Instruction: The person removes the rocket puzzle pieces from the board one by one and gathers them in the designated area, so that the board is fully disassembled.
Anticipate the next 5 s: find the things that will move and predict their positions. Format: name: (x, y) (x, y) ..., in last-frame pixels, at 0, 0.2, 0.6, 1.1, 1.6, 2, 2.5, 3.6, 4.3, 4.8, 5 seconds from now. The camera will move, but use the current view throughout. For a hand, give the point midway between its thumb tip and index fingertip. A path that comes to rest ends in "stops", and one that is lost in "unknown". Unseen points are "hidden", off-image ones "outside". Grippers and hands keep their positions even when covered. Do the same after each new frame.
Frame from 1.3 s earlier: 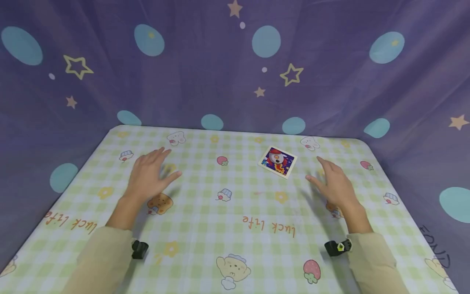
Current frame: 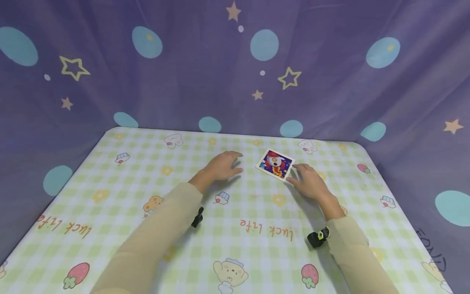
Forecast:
wooden rocket puzzle board: (276, 164) (276, 164) (276, 164) (276, 166) (270, 170) (260, 174) (250, 182) (240, 204) (239, 208) stops
left hand: (237, 162) (249, 161) (261, 163) (262, 165) (257, 171) (247, 176) (238, 183) (225, 209) (225, 214) (225, 211) (226, 208)
right hand: (286, 171) (282, 170) (277, 169) (275, 170) (269, 175) (260, 180) (251, 186) (244, 209) unknown

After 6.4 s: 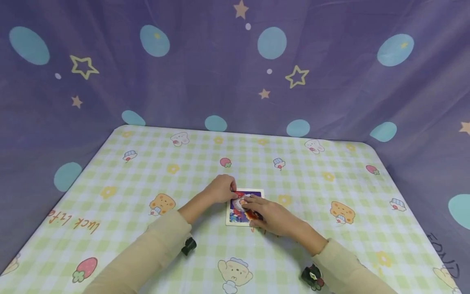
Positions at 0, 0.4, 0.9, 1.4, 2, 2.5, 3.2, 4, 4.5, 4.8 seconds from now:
red corner puzzle piece: (236, 194) (237, 194) (238, 194) (238, 194) (238, 194) (232, 187) (204, 186) (181, 194) stops
left hand: (231, 195) (231, 193) (232, 192) (233, 191) (233, 191) (225, 183) (197, 179) (176, 188) stops

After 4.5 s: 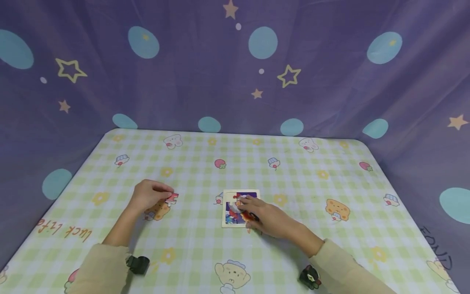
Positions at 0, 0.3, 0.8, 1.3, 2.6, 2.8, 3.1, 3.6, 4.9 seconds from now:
left hand: (167, 193) (167, 193) (165, 192) (183, 186) (234, 196) (234, 195) stops

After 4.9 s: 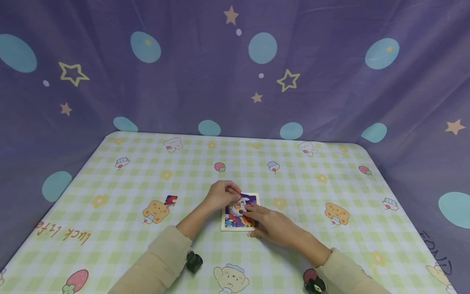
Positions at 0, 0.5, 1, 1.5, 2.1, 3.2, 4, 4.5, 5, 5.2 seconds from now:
red, white and purple edge puzzle piece: (243, 198) (243, 198) (232, 196) (202, 198) (190, 201) (188, 201) stops
left hand: (235, 195) (234, 195) (222, 193) (192, 194) (181, 198) (182, 192) (222, 194) (243, 202) (243, 200) (243, 197)

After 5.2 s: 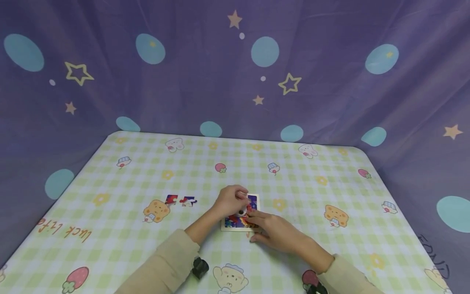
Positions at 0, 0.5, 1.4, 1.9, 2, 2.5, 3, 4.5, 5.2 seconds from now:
purple corner puzzle piece: (253, 201) (253, 200) (231, 198) (210, 196) stops
left hand: (243, 198) (245, 197) (222, 194) (202, 192) (201, 192) (202, 195) (206, 192) (226, 212) (228, 213)

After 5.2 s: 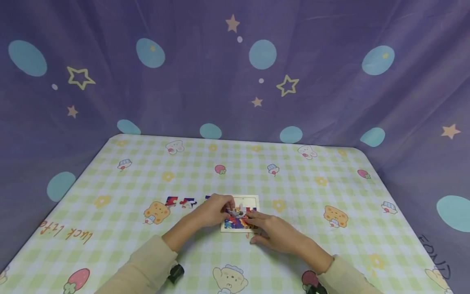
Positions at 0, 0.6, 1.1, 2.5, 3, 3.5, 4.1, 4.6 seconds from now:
white and purple side puzzle piece: (231, 211) (228, 207) (213, 207) (166, 217) stops
left hand: (227, 214) (222, 209) (205, 204) (157, 214) (157, 216) (158, 215) (200, 197) (230, 204)

